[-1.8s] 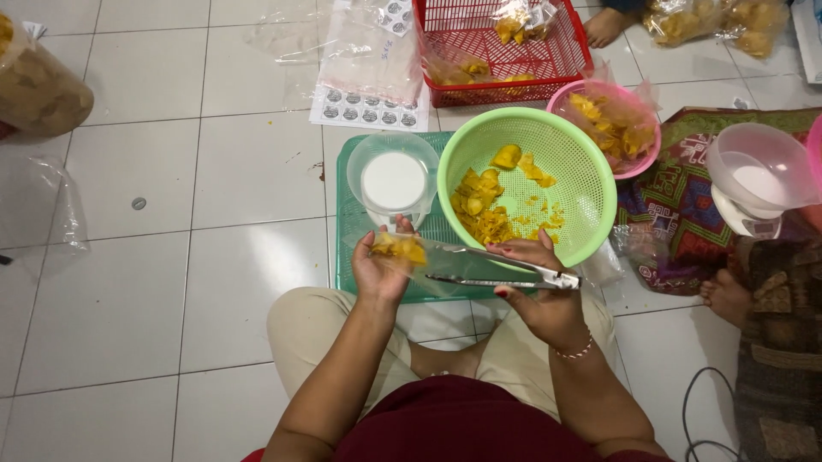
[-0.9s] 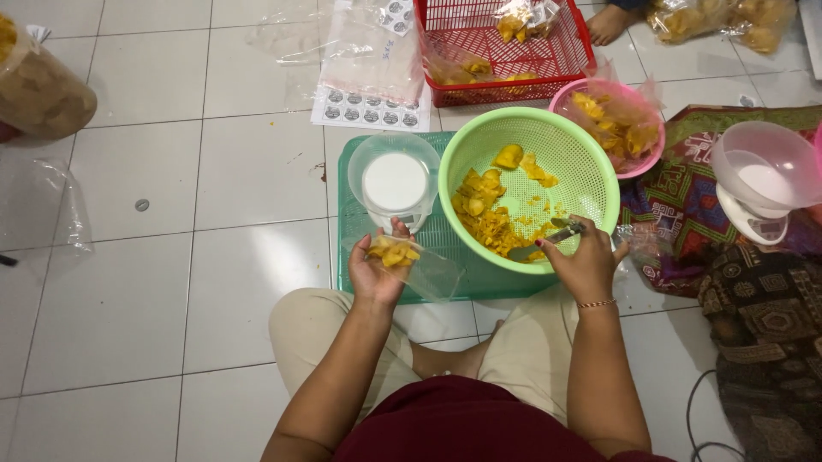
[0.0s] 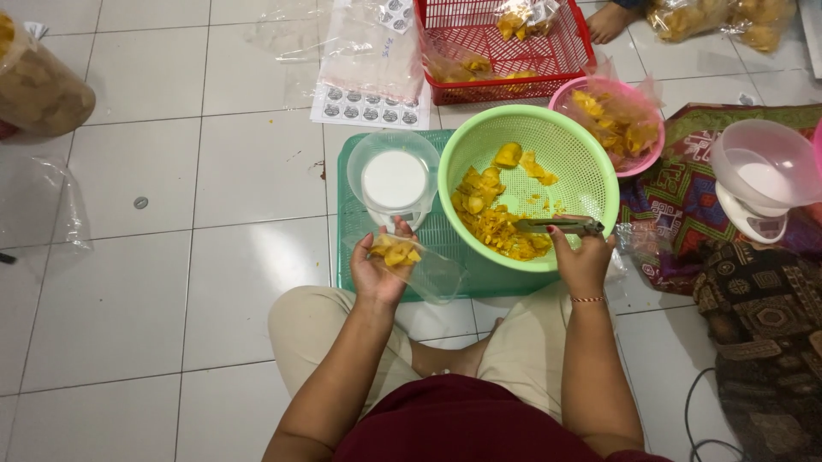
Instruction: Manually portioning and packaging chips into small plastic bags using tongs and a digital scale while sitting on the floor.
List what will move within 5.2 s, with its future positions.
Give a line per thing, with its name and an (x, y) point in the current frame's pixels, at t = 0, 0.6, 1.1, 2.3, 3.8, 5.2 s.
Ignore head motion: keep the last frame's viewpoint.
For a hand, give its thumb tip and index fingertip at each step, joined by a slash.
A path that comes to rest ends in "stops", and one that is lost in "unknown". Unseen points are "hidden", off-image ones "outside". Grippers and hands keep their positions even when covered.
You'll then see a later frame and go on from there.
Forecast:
metal tongs: (560, 226) (548, 224) (537, 218) (553, 250) (537, 209) (505, 273)
right hand: (548, 231)/(560, 226) (540, 230)/(549, 223) (525, 225)/(541, 215) (560, 255)/(559, 237) (528, 214)/(537, 208) (490, 290)/(502, 265)

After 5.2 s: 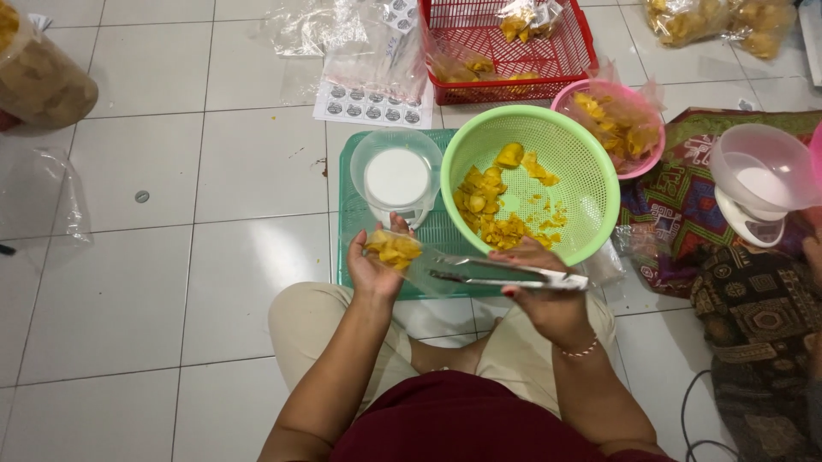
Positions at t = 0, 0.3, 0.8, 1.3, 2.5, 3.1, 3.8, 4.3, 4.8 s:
metal tongs: (509, 272) (469, 280) (535, 297) (483, 249) (469, 234) (550, 223) (559, 225) (475, 251) (539, 225)
small plastic bag of chips: (403, 255) (400, 245) (391, 235) (404, 216) (416, 192) stops
left hand: (362, 232)/(375, 227) (374, 229)/(388, 211) (369, 217)/(380, 209) (381, 205)/(411, 211) (361, 261)/(373, 249) (353, 264)/(365, 257) stops
right hand: (494, 289)/(506, 264) (458, 295)/(464, 278) (508, 322)/(533, 286) (467, 253)/(483, 243) (456, 245)/(476, 225) (543, 226)/(566, 216) (552, 224)/(563, 217) (462, 260)/(477, 244) (526, 234)/(548, 220)

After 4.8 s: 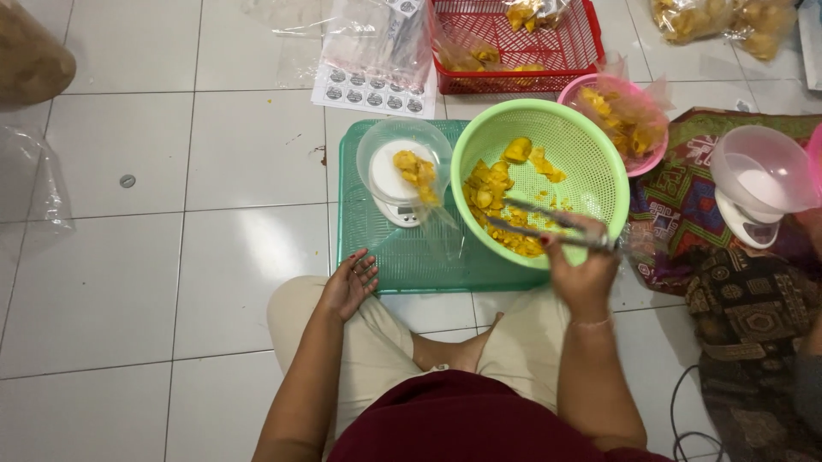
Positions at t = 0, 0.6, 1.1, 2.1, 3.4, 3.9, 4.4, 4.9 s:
metal tongs: (552, 227) (556, 229) (582, 225) (559, 214) (561, 220) (556, 220) (553, 221) (554, 240)
right hand: (539, 236)/(562, 223) (550, 231)/(567, 228) (578, 227)/(588, 222) (544, 225)/(563, 205) (554, 226)/(565, 217) (549, 227)/(563, 214) (545, 227)/(555, 219) (545, 246)/(555, 229)

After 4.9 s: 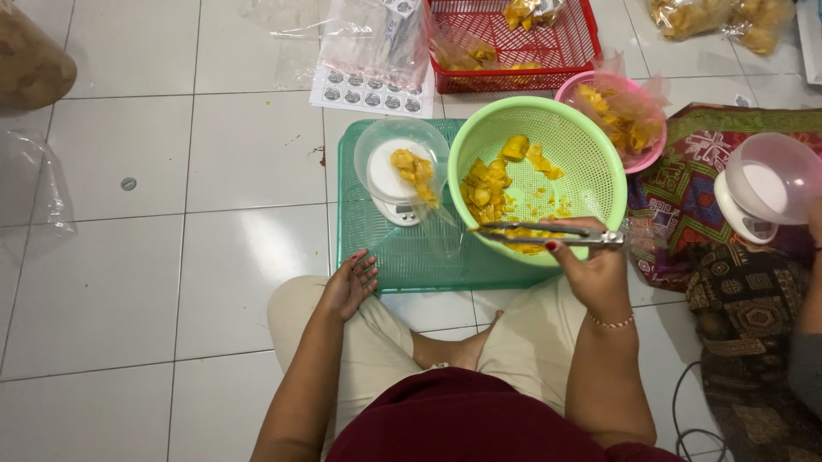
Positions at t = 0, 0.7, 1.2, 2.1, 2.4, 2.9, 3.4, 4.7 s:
metal tongs: (550, 235) (507, 251) (489, 208) outside (780, 90) (729, 147) (619, 272) (672, 263)
small plastic bag of chips: (421, 185) (421, 185) (413, 163) (720, 135) (730, 68) (640, 111) stops
empty clear plastic bag: hidden hidden hidden hidden hidden hidden (608, 247) (649, 236)
left hand: (354, 258)/(365, 251) (353, 259)/(365, 251) (353, 261)/(364, 253) (341, 265)/(352, 259) (341, 266)/(351, 260) (345, 266)/(354, 261) (347, 266)/(358, 262) (432, 295)/(441, 294)
right hand: (540, 241)/(550, 224) (483, 272)/(507, 235) (474, 212)/(487, 202) outside (767, 87)/(786, 86) (721, 143)/(747, 131) (629, 246)/(638, 250) (664, 248)/(696, 226)

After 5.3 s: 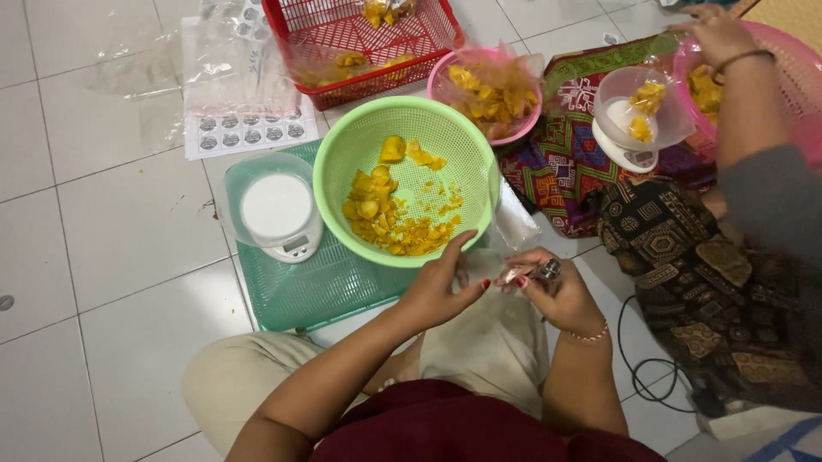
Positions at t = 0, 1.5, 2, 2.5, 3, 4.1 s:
metal tongs: (529, 273) (556, 249) (429, 279) (421, 284) (393, 290) (401, 310)
empty clear plastic bag: (495, 237) (384, 328) (375, 296) (372, 299) (376, 341) (320, 295)
left hand: (482, 288)/(473, 238) (365, 302)/(368, 301) (360, 315)/(361, 301) (371, 331)/(351, 327) (375, 345)/(367, 322) (342, 318)/(344, 276)
right hand: (515, 276)/(508, 258) (536, 227)/(541, 215) (400, 286)/(397, 281) (386, 293)/(380, 270) (378, 324)/(371, 290) (367, 306)/(380, 300)

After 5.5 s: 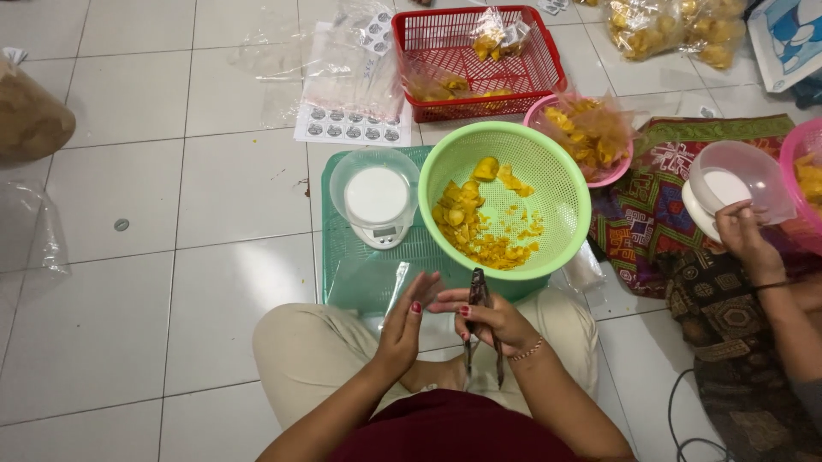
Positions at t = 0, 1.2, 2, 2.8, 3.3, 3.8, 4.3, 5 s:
metal tongs: (482, 321) (460, 325) (530, 220) (515, 225) (524, 225) (524, 188) (517, 185) (542, 250)
empty clear plastic bag: (383, 280) (363, 240) (366, 267) (362, 261) (359, 262) (346, 262) (353, 264) (370, 262)
left hand: (415, 304)/(423, 271) (398, 263)/(374, 229) (360, 261)/(364, 244) (358, 263)/(364, 246) (357, 265)/(362, 248) (345, 269)/(352, 253) (349, 271)/(356, 254) (359, 256)/(366, 244)
right hand: (462, 309)/(443, 294) (452, 290)/(419, 268) (563, 196)/(560, 194) (501, 226)/(530, 196) (509, 234)/(534, 204) (510, 192)/(520, 183) (507, 187)/(512, 181) (532, 261)/(538, 246)

